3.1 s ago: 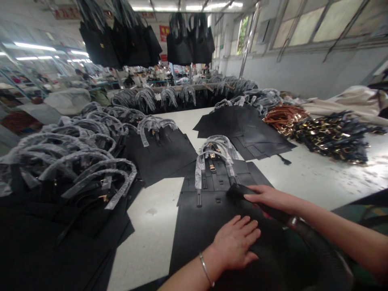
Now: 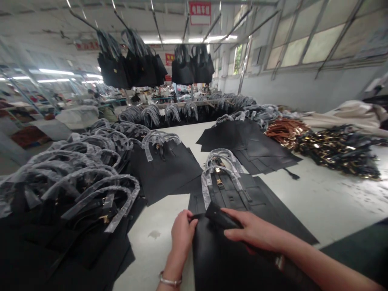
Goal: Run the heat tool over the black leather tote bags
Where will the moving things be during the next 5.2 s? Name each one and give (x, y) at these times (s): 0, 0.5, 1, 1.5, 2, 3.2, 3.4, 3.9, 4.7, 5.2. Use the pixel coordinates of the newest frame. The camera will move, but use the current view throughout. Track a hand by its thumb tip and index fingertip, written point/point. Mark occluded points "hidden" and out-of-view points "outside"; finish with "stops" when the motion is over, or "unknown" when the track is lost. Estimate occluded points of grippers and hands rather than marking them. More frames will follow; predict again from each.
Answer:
black handheld heat tool with hose: (232, 226) (220, 227) (228, 232) (254, 226) (255, 230) (263, 233) (262, 237) (280, 251) (272, 226) (377, 272)
black leather tote panel with wrapped handle: (236, 255) (239, 260) (244, 270) (238, 240) (243, 241) (264, 276) (263, 277) (265, 276) (254, 266) (260, 255)
left hand: (194, 220)/(192, 216) (205, 230)/(203, 222) (207, 232)/(206, 223) (219, 190)/(225, 188) (215, 188)/(220, 190) (233, 219)/(235, 226) (234, 221)/(235, 226) (249, 235)/(242, 225) (247, 237)/(237, 222) (244, 219)/(241, 204)
right hand: (228, 234)/(219, 210) (218, 237)/(207, 213) (222, 233)/(214, 213) (260, 242)/(248, 212) (260, 246)/(254, 213) (267, 252)/(248, 215) (265, 253)/(247, 216) (286, 271)/(264, 228) (269, 236)/(261, 210) (362, 270)/(349, 245)

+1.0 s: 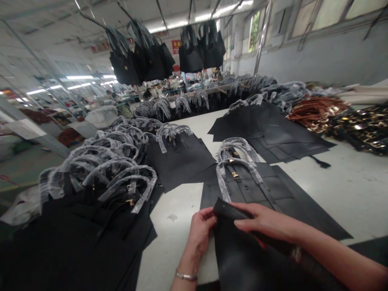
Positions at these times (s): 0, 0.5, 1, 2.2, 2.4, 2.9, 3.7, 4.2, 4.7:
black handheld heat tool with hose: (241, 219) (271, 215) (272, 219) (280, 222) (278, 226) (300, 241) (291, 215) outside outside
black leather tote panel with wrapped handle: (258, 255) (251, 229) (251, 230) (272, 261) (271, 262) (274, 261) (264, 251) (267, 243) (251, 230)
left hand: (220, 217)/(219, 210) (232, 179)/(239, 178) (228, 178)/(233, 179) (246, 207)/(249, 213) (248, 209)/(249, 214) (265, 223)/(257, 213) (262, 225)/(252, 210) (260, 208)/(256, 193) (239, 181)/(232, 179)
right hand: (235, 220)/(227, 201) (276, 230)/(263, 201) (277, 235)/(271, 202) (284, 240)/(264, 204) (282, 241)/(263, 205) (306, 261)/(281, 218) (287, 226)/(279, 199) outside outside

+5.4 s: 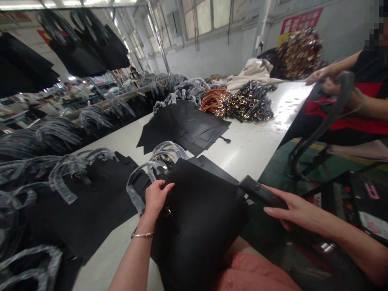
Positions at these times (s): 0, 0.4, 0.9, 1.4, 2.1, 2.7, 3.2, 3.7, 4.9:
black handheld heat tool with hose: (269, 201) (271, 199) (281, 200) (270, 196) (246, 187) (265, 196) (314, 182) hidden (227, 198)
black leather tote panel with wrapped handle: (195, 222) (201, 220) (201, 213) (202, 216) (204, 215) (204, 195) (210, 175) (221, 233) (222, 233)
left hand: (171, 184)/(167, 187) (215, 185)/(218, 184) (238, 187)/(236, 190) (232, 182)/(234, 188) (205, 190)/(208, 181) (179, 177)/(174, 175) (170, 155)/(169, 152) (166, 213)/(164, 207) (201, 208)/(205, 195)
right hand: (263, 208)/(256, 187) (263, 204)/(258, 186) (273, 205)/(271, 189) (264, 203)/(259, 185) (242, 195)/(240, 181) (263, 209)/(256, 188) (310, 189)/(312, 177) unknown

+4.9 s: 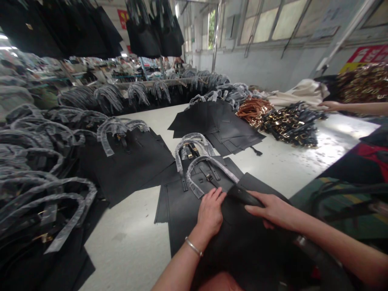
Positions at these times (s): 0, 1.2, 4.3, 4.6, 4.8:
black handheld heat tool with hose: (255, 204) (268, 198) hidden hidden (245, 191)
black leather tote panel with wrapped handle: (236, 234) (238, 233) hidden (138, 173) (138, 173)
right hand: (248, 207)/(244, 197) (258, 204)/(253, 196) unknown

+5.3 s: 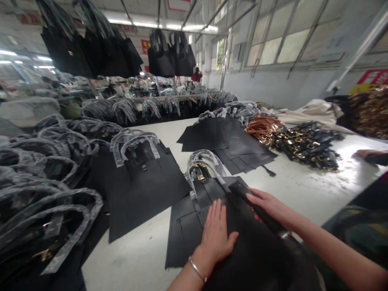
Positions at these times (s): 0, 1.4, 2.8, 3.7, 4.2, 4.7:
black handheld heat tool with hose: (255, 202) (229, 224) hidden (227, 248) (222, 244) (209, 237)
black leather tote panel with wrapped handle: (239, 238) (239, 238) (246, 253) (256, 239) (248, 244) (235, 244)
left hand: (237, 234)/(226, 208) (246, 258)/(235, 233) (218, 249)/(219, 235) (181, 205)/(182, 212) (218, 281)/(221, 269) (217, 280)/(219, 269)
right hand: (246, 196)/(242, 190) (220, 217)/(218, 212) unknown

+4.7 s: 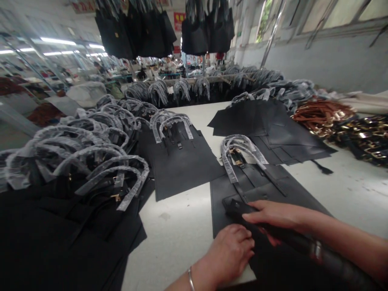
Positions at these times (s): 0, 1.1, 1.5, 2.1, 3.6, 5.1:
black handheld heat tool with hose: (251, 217) (325, 219) (328, 222) (300, 189) (313, 234) (310, 256)
black leather tote panel with wrapped handle: (276, 230) (272, 248) (271, 230) (261, 218) (278, 251) (274, 259)
left hand: (255, 255)/(256, 247) (225, 223)/(222, 230) (254, 202)/(250, 189) (242, 178)/(235, 172) (262, 212)/(257, 208) (277, 231)/(265, 209)
right hand: (239, 215)/(242, 218) (312, 207)/(298, 201) (317, 207)/(308, 207) (292, 181)/(284, 176) (317, 238)/(298, 213) (315, 262)/(289, 231)

